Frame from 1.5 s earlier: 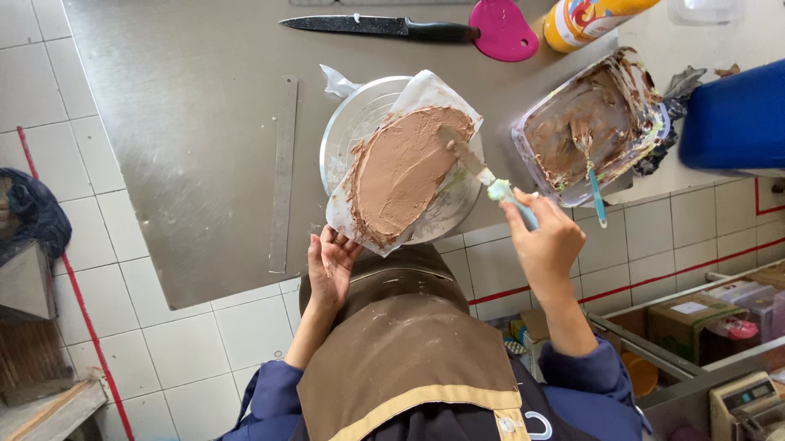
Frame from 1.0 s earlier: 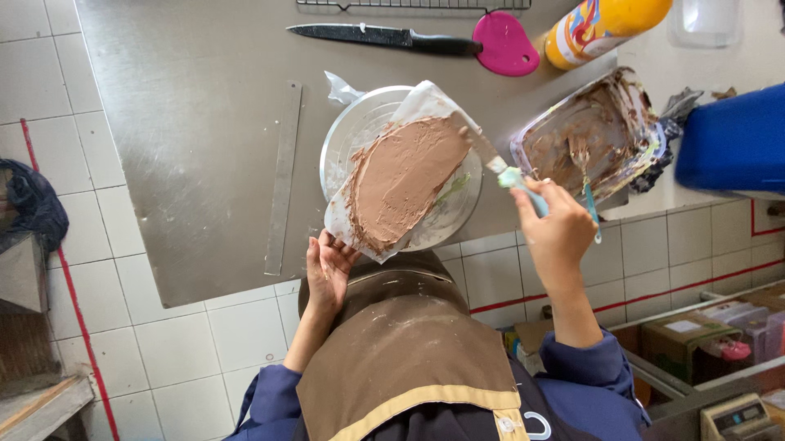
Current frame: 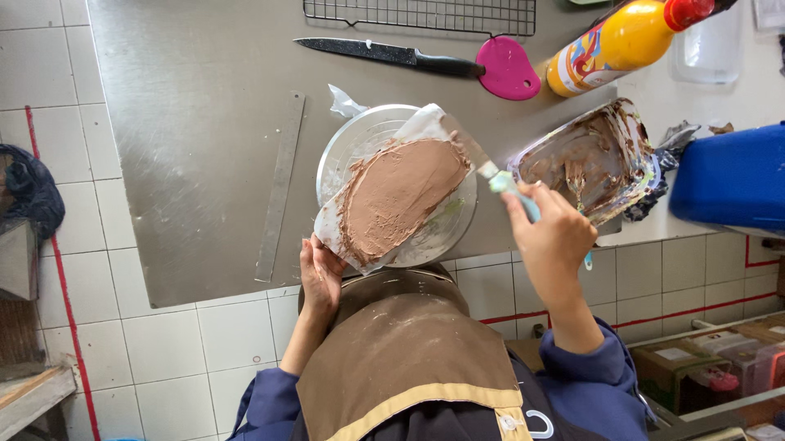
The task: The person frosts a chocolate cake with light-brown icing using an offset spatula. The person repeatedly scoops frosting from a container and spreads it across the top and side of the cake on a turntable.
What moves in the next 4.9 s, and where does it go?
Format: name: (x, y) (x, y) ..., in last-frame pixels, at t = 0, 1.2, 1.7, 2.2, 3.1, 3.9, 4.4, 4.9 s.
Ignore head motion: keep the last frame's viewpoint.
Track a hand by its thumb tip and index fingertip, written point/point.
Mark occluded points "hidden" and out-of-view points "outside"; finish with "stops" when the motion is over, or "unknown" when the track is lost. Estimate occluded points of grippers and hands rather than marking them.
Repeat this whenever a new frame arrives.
offset spatula with light-blue handle: (492, 173) (451, 213) (414, 254) (463, 195) (440, 218) (496, 191) (394, 229) hidden
left hand: (301, 239)/(329, 217) (303, 238)/(328, 214) (301, 237)/(327, 214) (304, 237)/(330, 214) (304, 236)/(331, 217) (305, 237)/(331, 216) (301, 237)/(329, 214) (287, 233)/(329, 207)
right hand: (506, 192)/(519, 191) (472, 236)/(485, 229) (437, 272)/(442, 255) (491, 211)/(504, 201) (465, 237)/(478, 231) (505, 217)/(519, 207) (441, 235)/(428, 215) (352, 261)/(364, 244)

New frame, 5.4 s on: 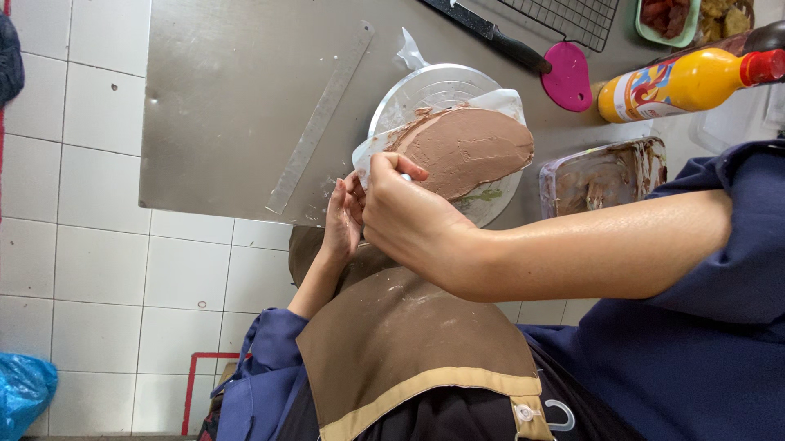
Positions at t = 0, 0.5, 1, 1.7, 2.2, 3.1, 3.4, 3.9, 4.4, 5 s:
offset spatula with light-blue handle: hidden hidden hidden hidden (531, 108) (608, 138) (574, 160) (544, 192) (549, 193) (529, 214)
half-round chocolate-frosted cake on parchment: (464, 149) (464, 149) (464, 149) (464, 149) (464, 149) (464, 149) (479, 162) (479, 165) (482, 164) (486, 164)
round silver cake turntable: (446, 146) (446, 146) (446, 146) (446, 146) (446, 146) (446, 146) (454, 156) (456, 156) (460, 156) (467, 159)
left hand: (337, 177)/(371, 166) (336, 178)/(371, 166) (338, 180)/(371, 167) (339, 183)/(370, 171) (337, 181)/(368, 172) (331, 176)/(366, 167) (329, 168)/(364, 160) (328, 167)/(365, 156) (328, 166)/(364, 155) (331, 161)/(366, 149)
right hand: (423, 220)/(430, 194) (425, 205)/(431, 182) (446, 163)/(450, 149) (493, 106)/(500, 89) (542, 96)/(550, 78) (635, 157)/(634, 132) (597, 179)/(600, 158) (573, 215)/(574, 197) (575, 220)/(580, 203) (558, 242)/(562, 222)

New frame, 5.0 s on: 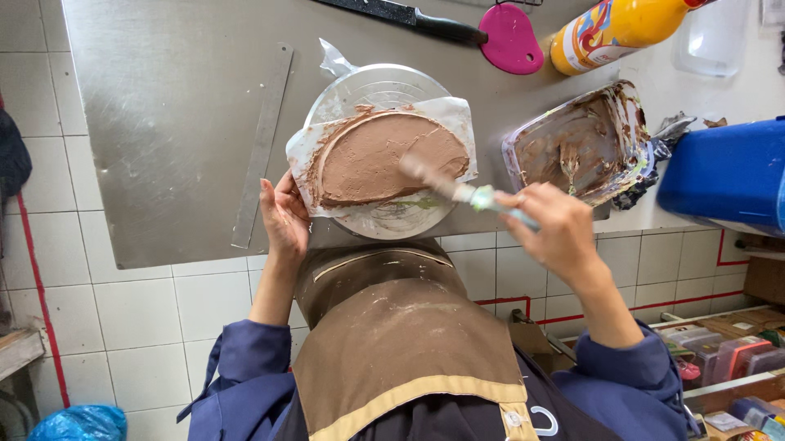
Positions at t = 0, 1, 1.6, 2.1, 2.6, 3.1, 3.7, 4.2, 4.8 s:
offset spatula with light-blue handle: (467, 194) (313, 147) hidden hidden (328, 185) (340, 198) (355, 213) (341, 216) (355, 211)
half-round chocolate-frosted cake on parchment: (385, 157) (371, 161) (380, 158) (363, 152) (367, 115) stops
round silver cake turntable: (385, 152) (381, 148) (379, 147) (367, 142) (374, 127) stops
left hand: (259, 181)/(305, 160) (296, 165)/(315, 148) (295, 124)/(295, 104) (293, 99)/(294, 84) (295, 85)/(296, 72) (298, 72)/(300, 62) (302, 64)/(301, 55) stops
right hand: (503, 217)/(501, 196) (357, 130)/(343, 119) (338, 104)/(329, 98) (351, 146)/(358, 137) (376, 195)/(384, 180) (384, 228)/(398, 215) (394, 241)/(408, 228) (382, 244)/(391, 227) (401, 235)/(399, 217)

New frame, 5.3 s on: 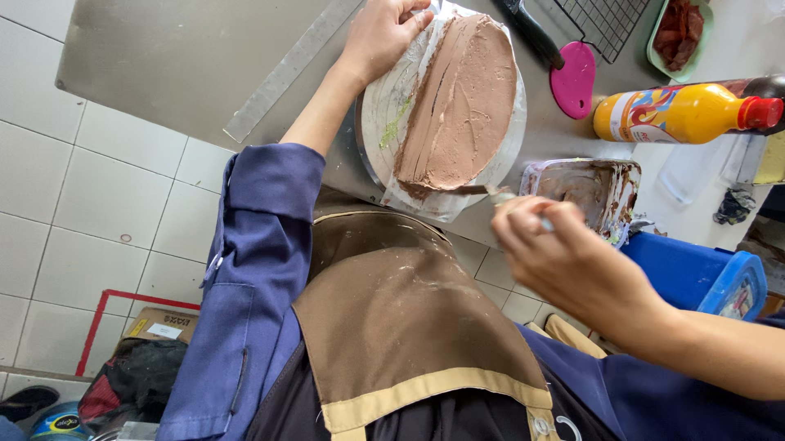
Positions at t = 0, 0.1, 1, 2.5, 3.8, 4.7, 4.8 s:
offset spatula with light-blue handle: (497, 192) (566, 174) (452, 196) (487, 187) (473, 173) (498, 124) (477, 122)
half-round chocolate-frosted cake on parchment: (459, 103) (459, 103) (447, 120) (439, 128) (431, 132) (423, 134) (423, 134)
round silver cake turntable: (442, 115) (442, 115) (431, 130) (428, 136) (424, 138) stops
left hand: (430, 17)/(426, 5) (431, 19)/(427, 5) (432, 18)/(429, 7) (434, 28)/(428, 17) (399, 34)/(393, 30) stops
right hand: (550, 229)/(549, 209) (599, 218)/(593, 190) (495, 217)/(486, 202) (524, 217)/(529, 197) (509, 207)/(517, 186) (532, 164)/(542, 141) (517, 163)/(524, 141)

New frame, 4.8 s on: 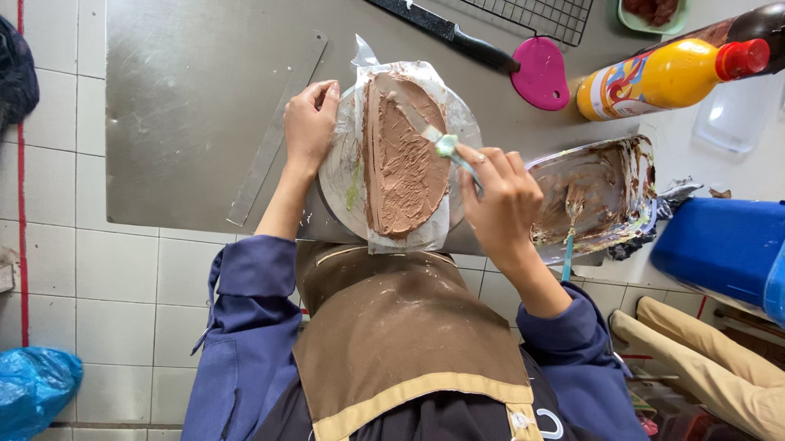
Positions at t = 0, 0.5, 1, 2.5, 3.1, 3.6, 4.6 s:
offset spatula with light-blue handle: (434, 136) (471, 169) (460, 181) (551, 248) stops
long steel ruler: (277, 129) (277, 129) (277, 129) (469, 214) (549, 269) (520, 258) (459, 258)
left hand: (333, 88)/(333, 85) (331, 88)/(332, 88) (333, 90)/(333, 88) (422, 270)/(423, 264) (363, 248)/(334, 239) (374, 249)/(366, 242) (379, 260)/(371, 254)
right hand: (466, 169)/(461, 149) (495, 199)/(499, 179) (488, 215)/(489, 193) (510, 289)/(511, 259) (562, 262)/(553, 260) (542, 255)/(536, 253) (476, 248)/(475, 245)

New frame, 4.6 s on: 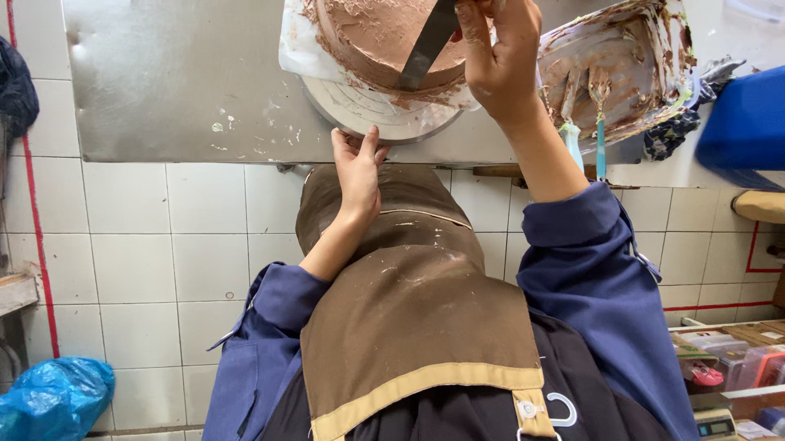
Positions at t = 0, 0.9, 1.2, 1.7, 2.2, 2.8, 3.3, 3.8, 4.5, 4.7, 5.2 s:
half-round chocolate-frosted cake on parchment: (388, 34) (387, 33) (400, 39) (401, 45) (399, 48) (397, 50) (404, 46) (367, 42) (377, 48) (376, 50) (382, 53)
long steel ruler: (442, 25) (453, 25) (512, 37) (520, 49) (512, 46) (501, 48) (490, 57) (416, 33) (389, 32) stops
left hand: (371, 127)/(364, 127) (369, 127)/(362, 126) (350, 120)/(344, 112) (325, 112)/(307, 92) (310, 97)/(293, 76) (298, 87)/(291, 63) (295, 114)/(319, 94) (300, 141)/(353, 120) (347, 134)/(416, 133) (363, 131)/(420, 133) (386, 134)/(423, 131)
right hand: (459, 1)/outside (440, 48)/(445, 38) (492, 54)/(494, 46) (490, 77)/(494, 70) (478, 82)/(484, 76) (469, 85)/(473, 78) (487, 62)/(491, 57) (416, 39)/(421, 32) (385, 61)/(392, 54) (385, 65)/(390, 57) (391, 61)/(395, 54)

